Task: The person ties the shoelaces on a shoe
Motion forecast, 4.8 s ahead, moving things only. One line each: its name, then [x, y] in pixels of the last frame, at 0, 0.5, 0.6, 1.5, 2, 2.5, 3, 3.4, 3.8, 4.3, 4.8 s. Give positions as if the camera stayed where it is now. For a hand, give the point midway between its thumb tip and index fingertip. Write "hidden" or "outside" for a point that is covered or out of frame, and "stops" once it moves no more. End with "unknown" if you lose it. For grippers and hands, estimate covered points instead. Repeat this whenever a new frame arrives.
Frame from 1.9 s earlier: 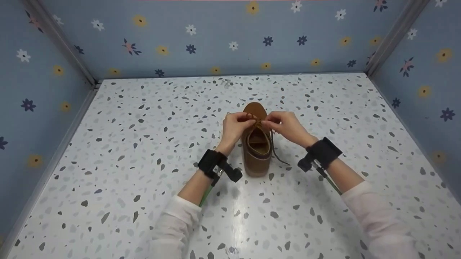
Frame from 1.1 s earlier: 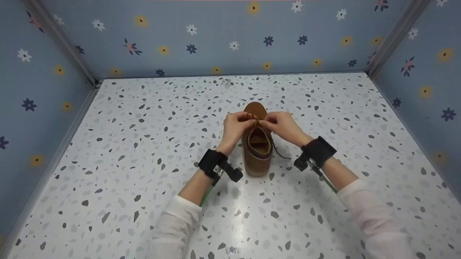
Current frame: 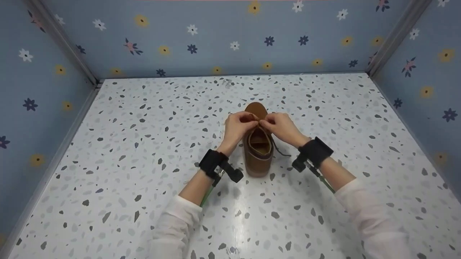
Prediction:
left hand: [250, 116] [250, 117] [250, 117] [250, 118] [250, 118] [250, 118] [246, 116] [243, 118] [241, 121] [238, 122] [238, 128]
right hand: [257, 121] [264, 116] [264, 113] [256, 118] [257, 111] [251, 114] [255, 112] [257, 111] [259, 111] [260, 111] [263, 112]

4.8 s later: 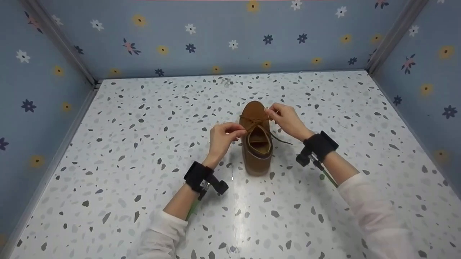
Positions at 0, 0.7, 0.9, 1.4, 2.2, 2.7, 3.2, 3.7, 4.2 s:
left hand: [237, 127] [236, 132] [238, 130] [239, 130] [235, 137] [234, 139] stops

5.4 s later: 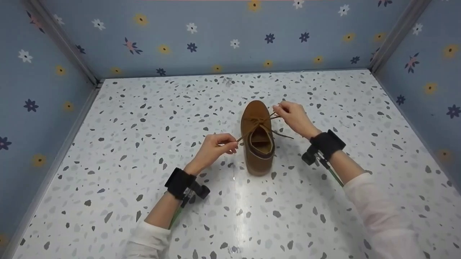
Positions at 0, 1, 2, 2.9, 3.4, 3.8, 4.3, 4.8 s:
left hand: [230, 142] [229, 143] [226, 142] [222, 140] [220, 139] stops
right hand: [272, 108] [273, 108] [273, 110] [280, 111] [282, 113] stops

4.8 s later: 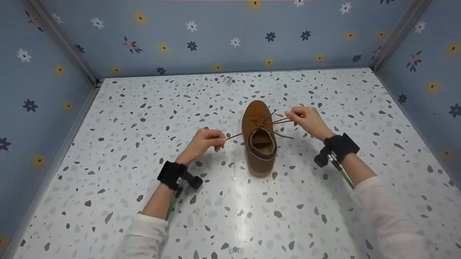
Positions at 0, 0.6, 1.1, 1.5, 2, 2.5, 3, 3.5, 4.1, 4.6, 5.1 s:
left hand: [219, 139] [219, 138] [222, 134] [224, 129] [225, 130] [248, 118] [260, 119] [257, 122] stops
right hand: [286, 115] [286, 115] [284, 113] [279, 109] [276, 106] [273, 111] [272, 123] [264, 115] [262, 121] [262, 121] unknown

